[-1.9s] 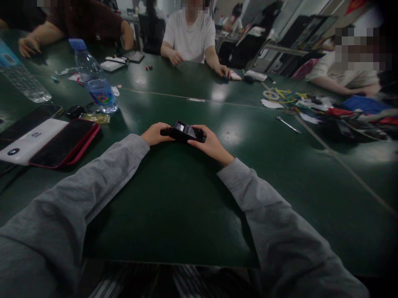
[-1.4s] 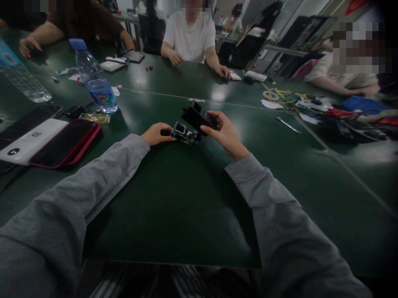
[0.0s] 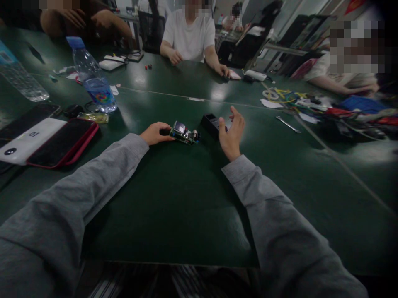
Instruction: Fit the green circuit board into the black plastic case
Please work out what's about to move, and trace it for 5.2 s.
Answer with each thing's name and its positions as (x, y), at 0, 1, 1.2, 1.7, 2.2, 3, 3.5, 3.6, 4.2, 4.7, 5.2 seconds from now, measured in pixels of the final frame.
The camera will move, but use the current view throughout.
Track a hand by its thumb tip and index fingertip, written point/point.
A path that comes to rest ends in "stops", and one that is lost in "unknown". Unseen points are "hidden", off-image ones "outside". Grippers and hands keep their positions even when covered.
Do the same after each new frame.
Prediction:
black plastic case: (214, 126) (191, 126) (191, 128) (186, 134) (186, 134) (186, 133) (188, 131) (189, 130) (212, 117) (211, 126) (211, 126)
right hand: (221, 119)/(229, 107) (191, 135)/(191, 116) (191, 138)/(190, 120) (188, 145)/(185, 127) (188, 146)/(186, 127) (186, 145)/(188, 124) (188, 140)/(190, 124) (190, 139)/(191, 123) (210, 124)/(217, 111) (210, 127)/(220, 117) (222, 119)/(223, 113)

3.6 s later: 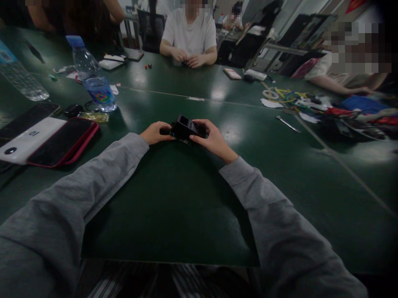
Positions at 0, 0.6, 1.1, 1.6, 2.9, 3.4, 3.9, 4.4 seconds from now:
black plastic case: (190, 129) (213, 116) (212, 125) (212, 125) (187, 134) stops
right hand: (190, 138)/(191, 123) (210, 123)/(218, 110) (211, 126)/(220, 116) (222, 118)/(223, 113) (188, 147)/(186, 125) (188, 150)/(190, 120) (188, 143)/(189, 124) (189, 140)/(188, 124)

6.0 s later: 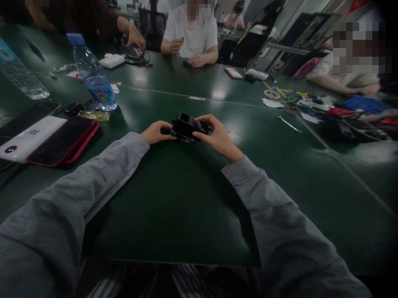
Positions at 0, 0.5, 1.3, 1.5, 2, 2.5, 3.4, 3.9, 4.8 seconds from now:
black plastic case: (191, 126) (193, 123) (204, 115) (209, 114) (208, 126) (208, 125) (198, 120) (189, 132) (189, 133)
right hand: (194, 134)/(195, 122) (196, 132)/(198, 119) (205, 123)/(211, 110) (210, 122)/(215, 109) (209, 131)/(211, 122) (209, 131)/(212, 122) (200, 121)/(203, 113) (192, 141)/(193, 130) (191, 143)/(194, 130)

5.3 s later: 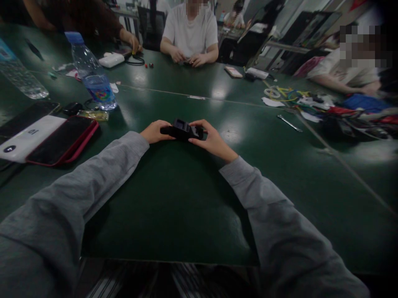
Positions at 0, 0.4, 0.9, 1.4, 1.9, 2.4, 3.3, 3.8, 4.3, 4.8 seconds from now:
black plastic case: (188, 131) (188, 131) (188, 129) (189, 126) (192, 124) (206, 111) (214, 123) (213, 122) (213, 122) (218, 117)
green circuit board with small screen: hidden hidden (183, 137) (183, 137) (182, 135) (183, 132) (185, 132) (185, 131) (182, 124) (182, 126)
left hand: (174, 139)/(173, 132) (174, 139)/(174, 132) (174, 139)/(174, 131) (174, 139)/(174, 133) (173, 139)/(173, 134) (172, 139)/(172, 133) (173, 138)/(174, 133) (174, 138)/(174, 132) (172, 131)/(171, 124) (171, 133)/(170, 127)
right hand: (190, 140)/(189, 126) (191, 139)/(188, 127) (191, 137)/(189, 126) (193, 135)/(191, 122) (195, 131)/(194, 118) (207, 120)/(210, 107) (214, 129)/(216, 119) (214, 130)/(216, 118) (214, 129)/(216, 119) (218, 118)/(222, 110)

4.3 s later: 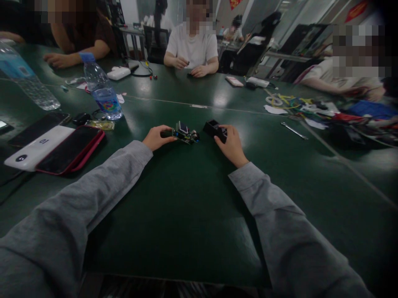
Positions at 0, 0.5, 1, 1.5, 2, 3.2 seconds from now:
black plastic case: (215, 131) (221, 126) (205, 129) (194, 133) (202, 129) (214, 128)
green circuit board with small screen: (185, 133) (184, 135) (185, 136) (183, 142) (186, 140) (187, 140)
right hand: (216, 138)/(218, 128) (221, 127)/(224, 120) (205, 135)/(210, 122) (196, 143)/(198, 127) (203, 137)/(206, 122) (214, 129)/(220, 125)

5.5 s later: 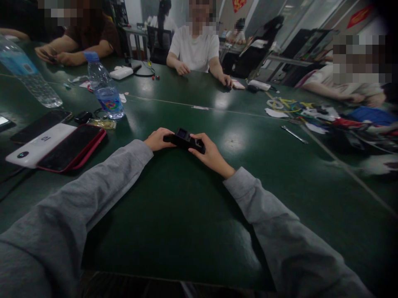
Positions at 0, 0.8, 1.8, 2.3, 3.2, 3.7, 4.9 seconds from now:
black plastic case: (188, 141) (189, 141) (189, 141) (190, 141) (192, 139) (201, 130) (213, 132)
right hand: (190, 149)/(191, 138) (190, 152)/(191, 138) (192, 152)/(191, 136) (192, 151)/(191, 136) (192, 148)/(193, 132) (202, 139)/(206, 124) (215, 140)/(218, 128)

